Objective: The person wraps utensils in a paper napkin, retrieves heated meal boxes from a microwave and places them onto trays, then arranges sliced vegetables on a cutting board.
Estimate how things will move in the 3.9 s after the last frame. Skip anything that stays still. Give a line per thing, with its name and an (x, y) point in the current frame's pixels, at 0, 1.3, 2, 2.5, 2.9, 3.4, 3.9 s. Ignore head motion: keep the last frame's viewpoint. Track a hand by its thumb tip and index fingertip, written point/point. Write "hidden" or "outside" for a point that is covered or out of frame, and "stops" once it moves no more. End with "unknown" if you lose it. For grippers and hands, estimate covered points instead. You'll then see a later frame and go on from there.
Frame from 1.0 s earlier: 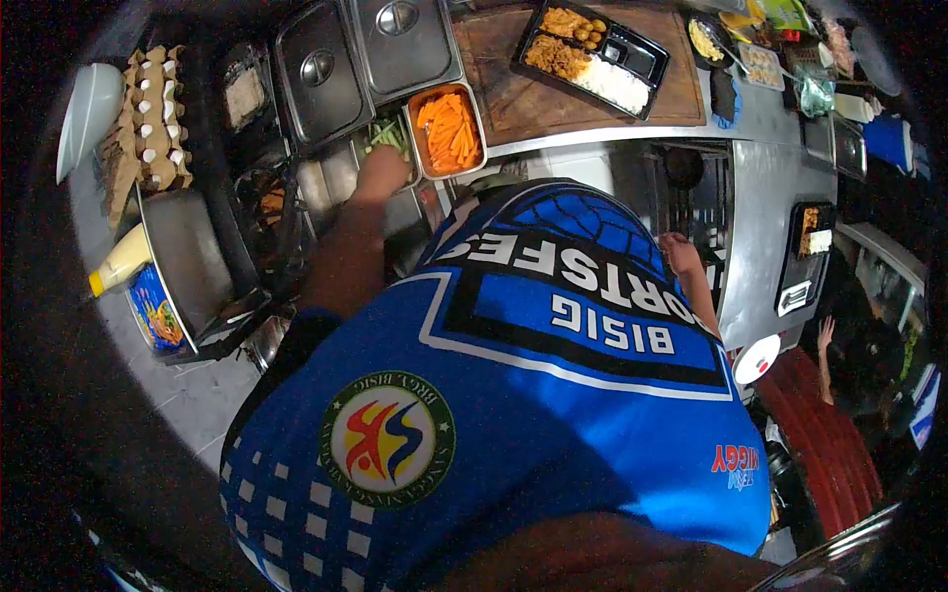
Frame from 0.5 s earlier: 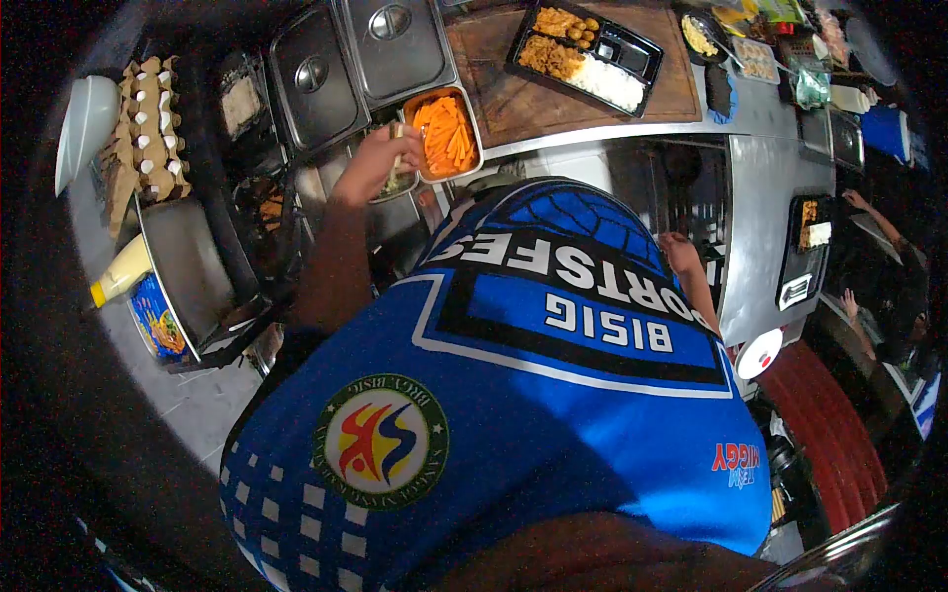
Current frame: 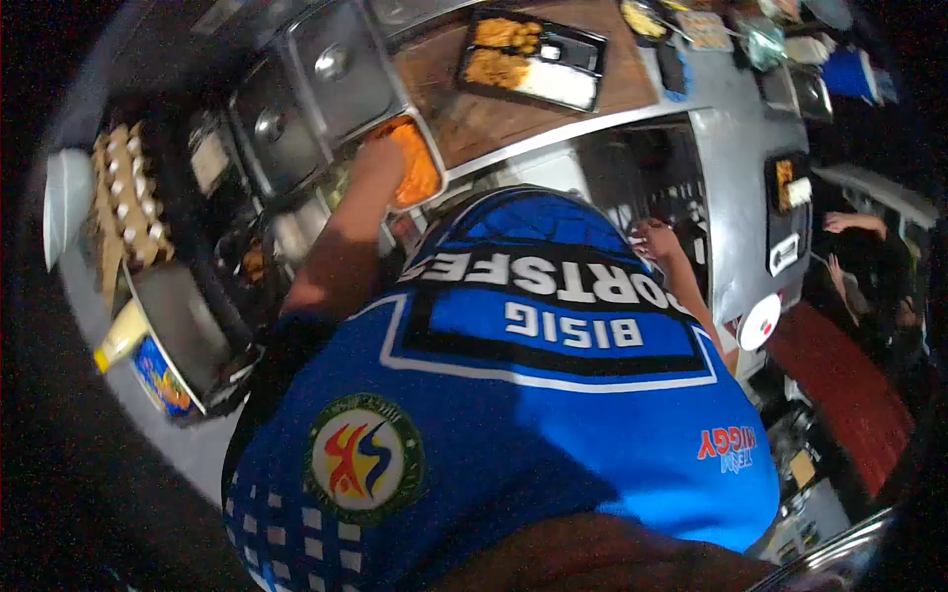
black meal box with rice and fried food: (532, 61) (543, 64) (715, 111) (725, 120) (730, 111) stops
bunch of carrot and cucumber sticks: hidden (473, 169) (566, 111) (564, 64) (560, 66) (553, 70) (549, 68)
left hand: (389, 149)/(386, 151) (478, 146)/(478, 158) (586, 113)/(574, 118) (566, 69)/(561, 53) (551, 76)/(554, 49) (538, 77)/(545, 55) (535, 76)/(530, 56)
right hand: (637, 219)/(634, 222) (597, 101)/(591, 107) (745, 157)/(741, 154) (748, 162)/(743, 162) (726, 127)/(731, 123) (572, 75)/(568, 54) (571, 72)/(562, 52)

